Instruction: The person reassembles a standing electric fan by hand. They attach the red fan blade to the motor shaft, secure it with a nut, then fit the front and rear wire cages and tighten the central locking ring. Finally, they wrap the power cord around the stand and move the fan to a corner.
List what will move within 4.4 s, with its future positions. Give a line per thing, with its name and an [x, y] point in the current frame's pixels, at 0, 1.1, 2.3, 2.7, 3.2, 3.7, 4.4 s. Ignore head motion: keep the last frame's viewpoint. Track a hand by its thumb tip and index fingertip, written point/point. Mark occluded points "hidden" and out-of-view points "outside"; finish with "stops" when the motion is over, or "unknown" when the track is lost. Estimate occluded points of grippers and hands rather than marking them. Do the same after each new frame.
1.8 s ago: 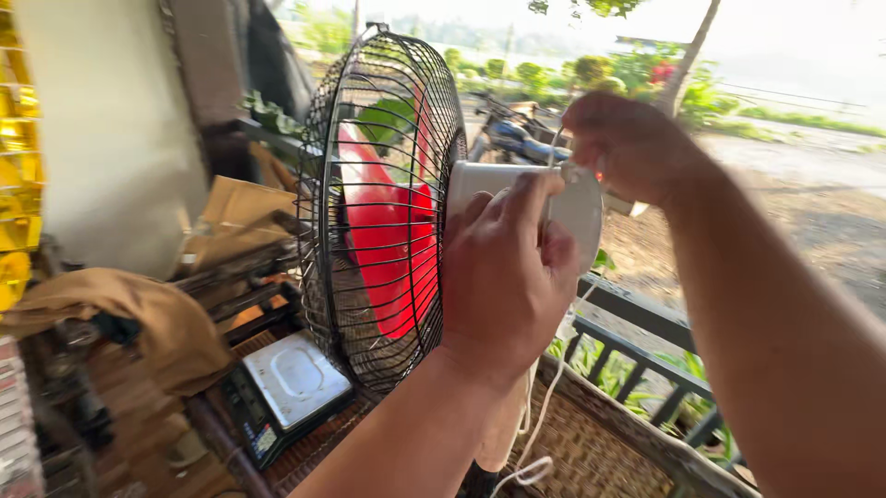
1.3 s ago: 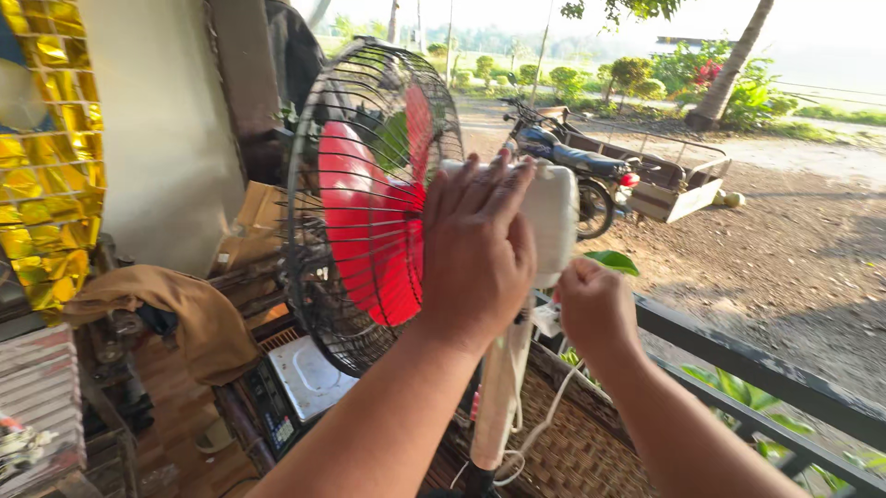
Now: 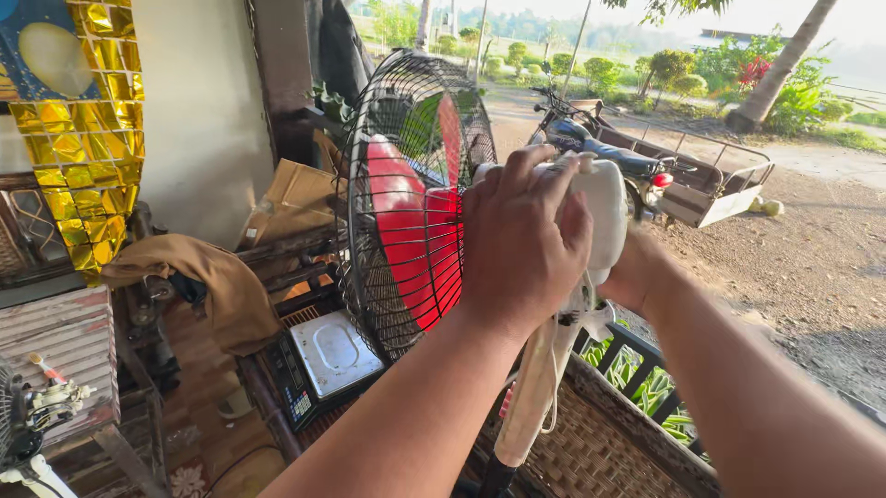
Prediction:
standing fan with red blades: [468, 242] [467, 245] [462, 235] [468, 228] [472, 241] [483, 259] [494, 260]
white and black power cord: [584, 284] [617, 314] [598, 245] [549, 178] [556, 204] [569, 276] [624, 344]
left hand: [577, 199]/[576, 150] [559, 194]/[548, 140] [554, 135]/[527, 111] [586, 176]/[535, 116] [570, 183]/[562, 141] [580, 177]/[552, 161] [597, 270]/[555, 161]
right hand: [577, 268]/[564, 245] [574, 204]/[557, 183] [607, 261]/[565, 218] [551, 123]/[538, 106] [550, 195]/[532, 183] [600, 249]/[583, 244] [608, 378]/[611, 364]

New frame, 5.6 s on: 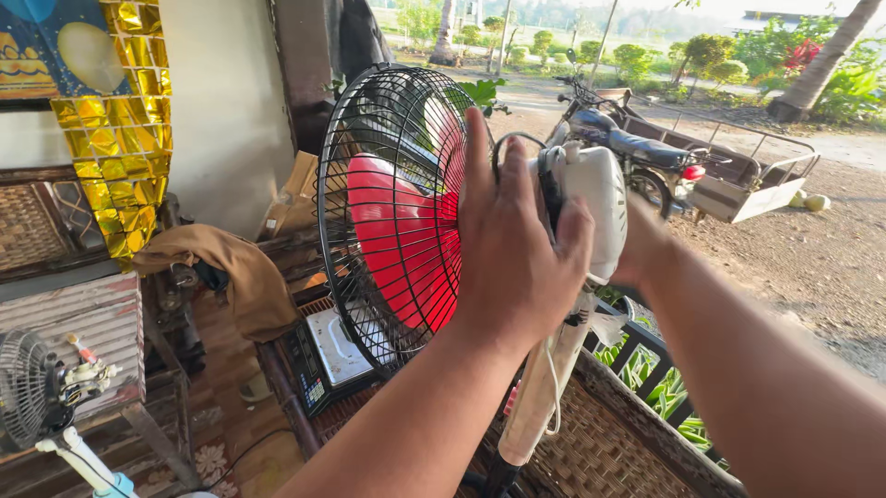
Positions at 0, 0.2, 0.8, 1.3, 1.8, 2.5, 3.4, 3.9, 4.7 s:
standing fan with red blades: [468, 242] [471, 244] [475, 254] [335, 269] outside hidden hidden hidden hidden
white and black power cord: [548, 194] [550, 204] [529, 210] [346, 224] [5, 297] hidden hidden hidden hidden
left hand: [578, 198]/[521, 132] [590, 212]/[536, 153] [562, 252]/[486, 160] [177, 264]/outside unknown
right hand: [575, 201]/[553, 189] [611, 269]/[558, 261] [527, 351]/[515, 312] [424, 363]/[414, 311] [224, 466]/[194, 419] outside unknown

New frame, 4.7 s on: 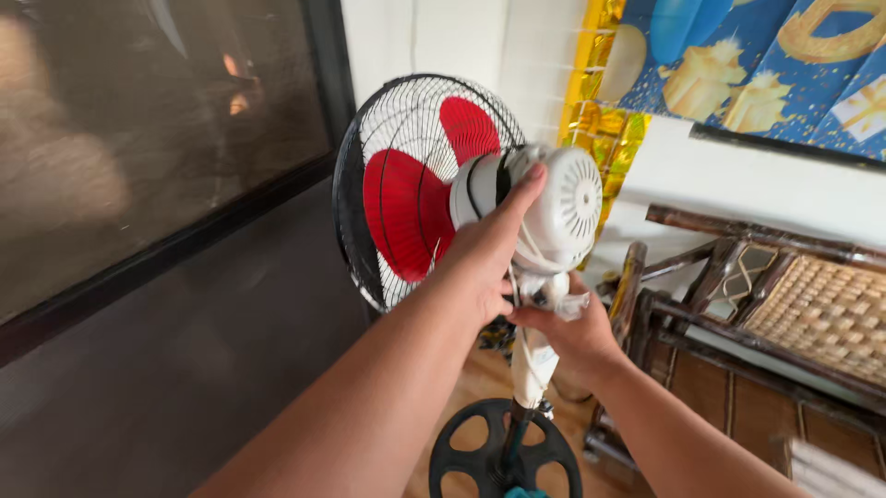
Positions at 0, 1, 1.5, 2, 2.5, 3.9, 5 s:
standing fan with red blades: [491, 228] [473, 232] [497, 234] [505, 229] [495, 210] [538, 140] [619, 163]
white and black power cord: [505, 187] [475, 247] [514, 239] [521, 234] [507, 215] [552, 111] [689, 82]
teal cloth with white print: [523, 492] [461, 373] [435, 365] [434, 349] [445, 344] [415, 263] [422, 315]
left hand: [532, 168]/[505, 221] [476, 200]/[495, 230] [487, 218]/[501, 229] [496, 216]/[508, 229] [504, 200]/[515, 223] [478, 289]/[476, 294] [435, 350]/[452, 340]
right hand: [515, 317]/[526, 273] [478, 301]/[497, 284] [486, 297]/[501, 277] [484, 289]/[511, 272] [496, 276]/[531, 271] [512, 175]/[526, 176] [636, 97]/[665, 93]

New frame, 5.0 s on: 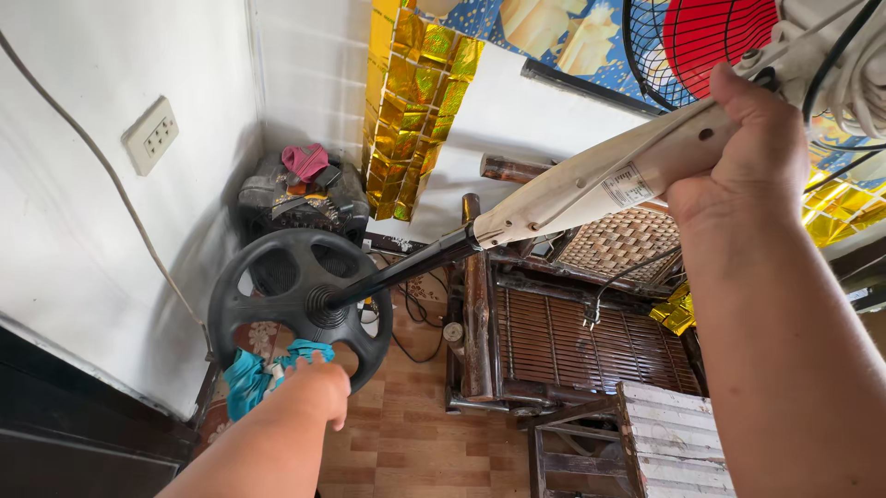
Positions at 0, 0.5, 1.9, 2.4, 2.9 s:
standing fan with red blades: [651, 159] [655, 137] [587, 139] [421, 132] [401, 152]
white and black power cord: [838, 69] [655, 265] [646, 35] [402, 118] [438, 158]
teal cloth with white print: [270, 376] [218, 372] [390, 347] [355, 337] [395, 321]
left hand: [333, 428]/[338, 390] [263, 430]/[260, 394] [395, 250]/[373, 222] [377, 181]/[368, 222] [425, 145]/[389, 190]
right hand: [729, 69]/[735, 61] [797, 17]/[803, 4] [527, 180]/[549, 159] [402, 228]/[413, 201] [419, 230]/[428, 208]

